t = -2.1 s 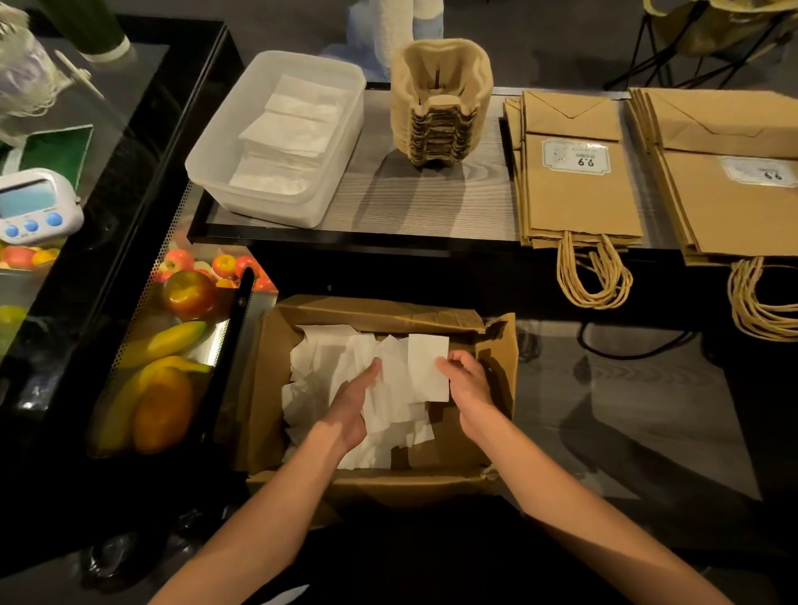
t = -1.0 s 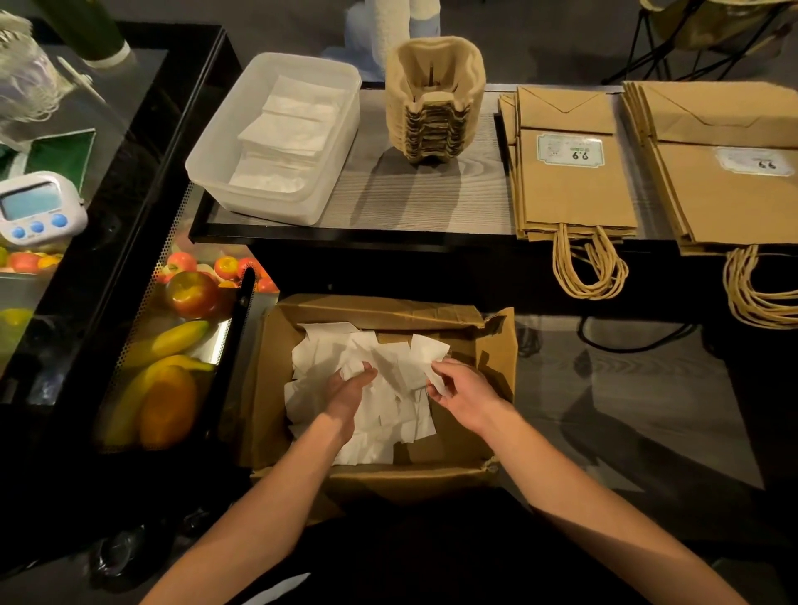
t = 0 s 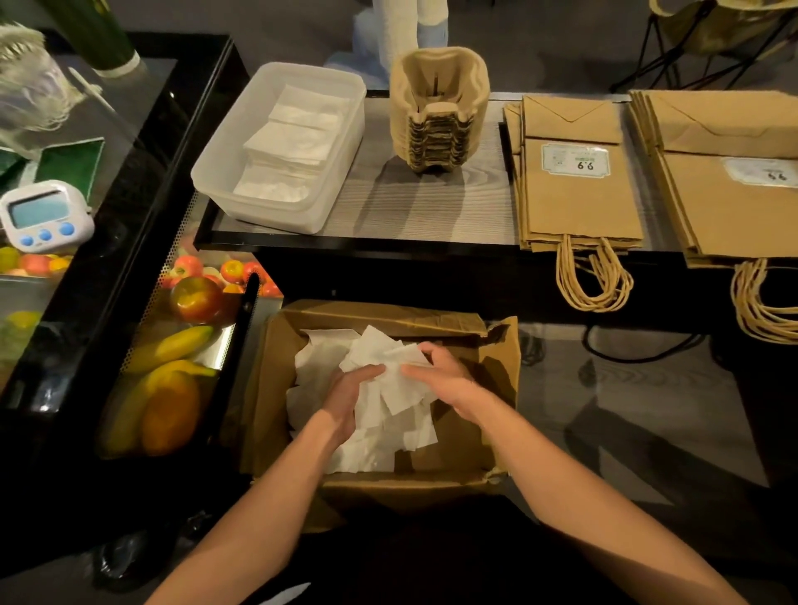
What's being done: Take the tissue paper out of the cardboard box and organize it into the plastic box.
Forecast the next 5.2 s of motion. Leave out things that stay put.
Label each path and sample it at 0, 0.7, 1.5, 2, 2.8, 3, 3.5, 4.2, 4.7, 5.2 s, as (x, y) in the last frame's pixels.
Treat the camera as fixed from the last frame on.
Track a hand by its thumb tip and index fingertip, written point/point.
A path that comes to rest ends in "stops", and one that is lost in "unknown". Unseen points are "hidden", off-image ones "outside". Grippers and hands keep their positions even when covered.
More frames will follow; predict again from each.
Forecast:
stack of white tissue papers: (388, 374) (395, 376) (402, 387) (407, 379) (407, 378) (406, 381) (406, 392) (397, 379) stops
left hand: (390, 368)/(387, 363) (384, 350)/(394, 358) (397, 363)/(409, 371) (393, 376)/(399, 363) (375, 344)/(414, 358) (369, 345)/(415, 363) (384, 351)/(414, 364) (376, 348)/(408, 355) (372, 350)/(402, 354) (372, 350)/(400, 355)
right hand: (401, 363)/(408, 348) (410, 361)/(418, 359) (416, 362)/(424, 352) (432, 364)/(426, 360) (412, 357)/(410, 349) (410, 358)/(407, 351) (424, 360)/(420, 341) (406, 371)/(409, 355) (409, 398)/(391, 369) (412, 388)/(397, 378)

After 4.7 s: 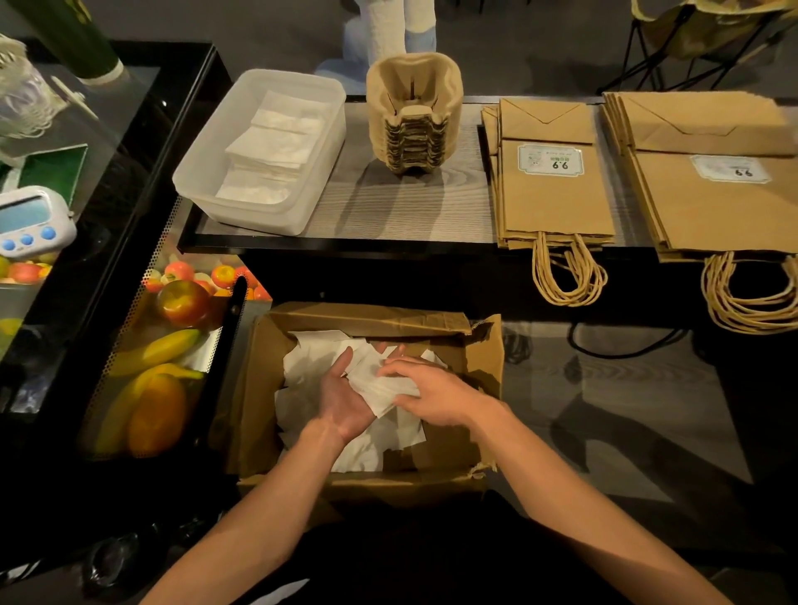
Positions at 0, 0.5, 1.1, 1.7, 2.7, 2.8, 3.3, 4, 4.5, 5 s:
stack of white tissue papers: (379, 379) (378, 381) (388, 382) (397, 366) (386, 395) (388, 398) (366, 408) (364, 405) (391, 379) (391, 380)
left hand: (357, 350)/(388, 353) (358, 350)/(387, 354) (393, 366)/(409, 360) (393, 352)/(404, 357) (386, 344)/(417, 363) (391, 347)/(424, 368) (374, 380)/(379, 381) (369, 375)/(373, 375) (371, 362)/(385, 371) (388, 380)/(380, 380)
right hand: (394, 396)/(376, 368) (397, 386)/(383, 377) (412, 357)/(400, 338) (414, 344)/(411, 332) (387, 359)/(380, 330) (386, 365)/(382, 349) (414, 404)/(421, 401) (428, 390)/(429, 367) (420, 372)/(416, 365) (427, 363)/(431, 360)

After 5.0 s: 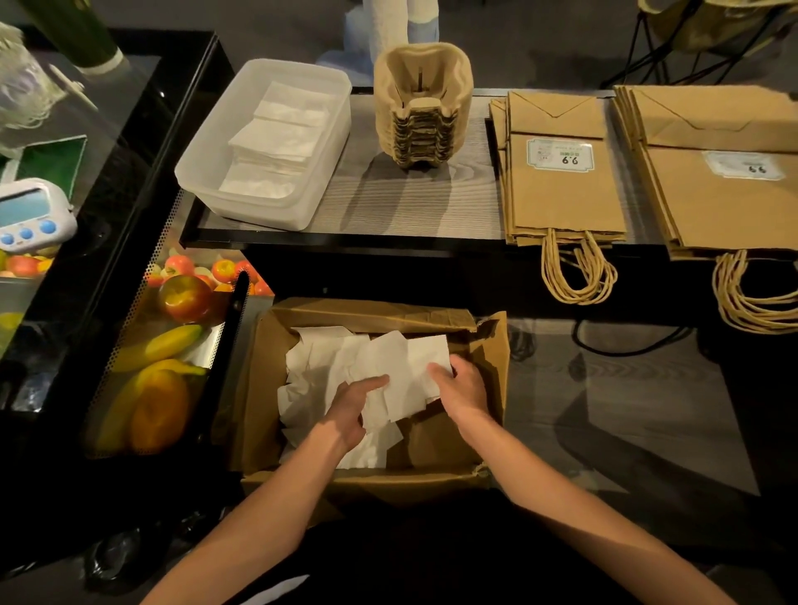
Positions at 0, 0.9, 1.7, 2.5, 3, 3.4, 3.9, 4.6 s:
stack of white tissue papers: (395, 377) (398, 384) (398, 384) (400, 381) (395, 388) (400, 379) (392, 395) (387, 390)
left hand: (392, 377)/(384, 376) (385, 366)/(386, 367) (397, 378)/(395, 372) (398, 377)/(379, 375) (403, 385)/(394, 376) (394, 384)/(392, 378) (402, 390)/(401, 376) (392, 384)/(390, 377)
right hand: (432, 360)/(435, 357) (406, 381)/(415, 375) (411, 371)/(427, 355) (411, 369)/(419, 338) (398, 363)/(413, 350) (418, 350)/(425, 337) (396, 374)/(408, 348) (429, 355)/(425, 354)

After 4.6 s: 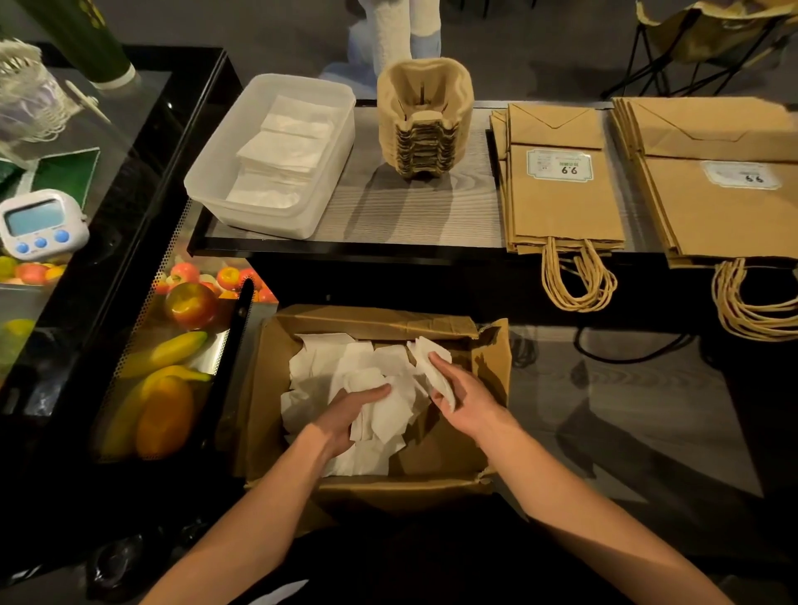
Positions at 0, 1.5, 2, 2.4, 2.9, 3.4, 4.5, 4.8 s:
stack of white tissue papers: (389, 397) (398, 391) (396, 378) (398, 380) (399, 384) (401, 386) (363, 416) (368, 408)
left hand: (394, 391)/(392, 384) (384, 389)/(389, 384) (360, 348)/(386, 364) (364, 349)/(402, 361) (386, 361)/(406, 366) (391, 355)/(412, 363) (379, 384)/(395, 391) (381, 383)/(388, 386)
right hand: (431, 362)/(427, 360) (401, 379)/(410, 354) (407, 355)/(416, 338) (402, 353)/(412, 340) (411, 353)/(415, 340) (405, 350)/(411, 339) (381, 373)/(375, 354) (430, 390)/(433, 364)

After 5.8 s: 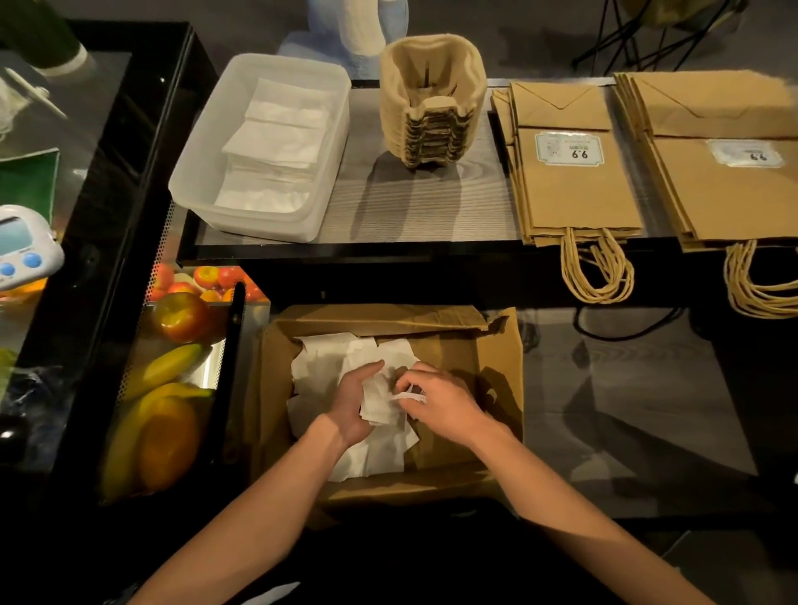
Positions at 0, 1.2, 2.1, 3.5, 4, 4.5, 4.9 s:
stack of white tissue papers: (378, 397) (392, 388) (362, 364) (416, 197) (410, 188) (413, 197) (416, 195)
left hand: (386, 364)/(404, 375) (402, 376)/(402, 372) (368, 345)/(382, 339) (399, 226)/(396, 166) (397, 204)/(381, 147) (400, 209)/(393, 160) (399, 205)/(391, 161)
right hand: (398, 394)/(395, 391) (404, 374)/(407, 351) (381, 350)/(391, 329) (426, 222)/(437, 160) (422, 200)/(432, 160) (422, 212)/(429, 169) (433, 208)/(440, 166)

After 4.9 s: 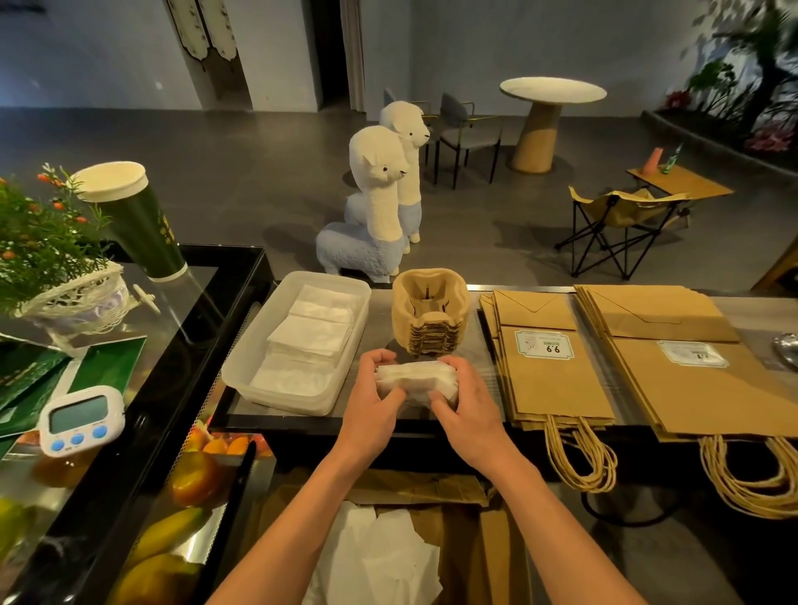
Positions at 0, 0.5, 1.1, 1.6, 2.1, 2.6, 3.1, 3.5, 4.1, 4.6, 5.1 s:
stack of white tissue papers: (416, 380) (405, 360) (287, 338) (284, 352) (288, 353) (295, 373) (301, 377) (300, 380) (310, 378) (295, 380) (295, 380)
left hand: (402, 388)/(396, 355) (388, 360)/(388, 344) (268, 335)/(266, 317) (254, 360)/(266, 339) (259, 356)/(271, 333) (264, 351)/(279, 347) (285, 356)/(296, 347) (285, 360)/(300, 362) (296, 358)/(305, 341) (313, 406)/(319, 400) (336, 506)/(342, 500)
right hand: (430, 391)/(436, 358) (424, 370)/(428, 347) (329, 356)/(314, 327) (314, 348)/(295, 336) (319, 352)/(297, 342) (322, 356)/(301, 356) (312, 354)/(299, 357) (305, 369)/(321, 383) (317, 358)/(326, 369) (340, 398)/(326, 407) (366, 490)/(350, 499)

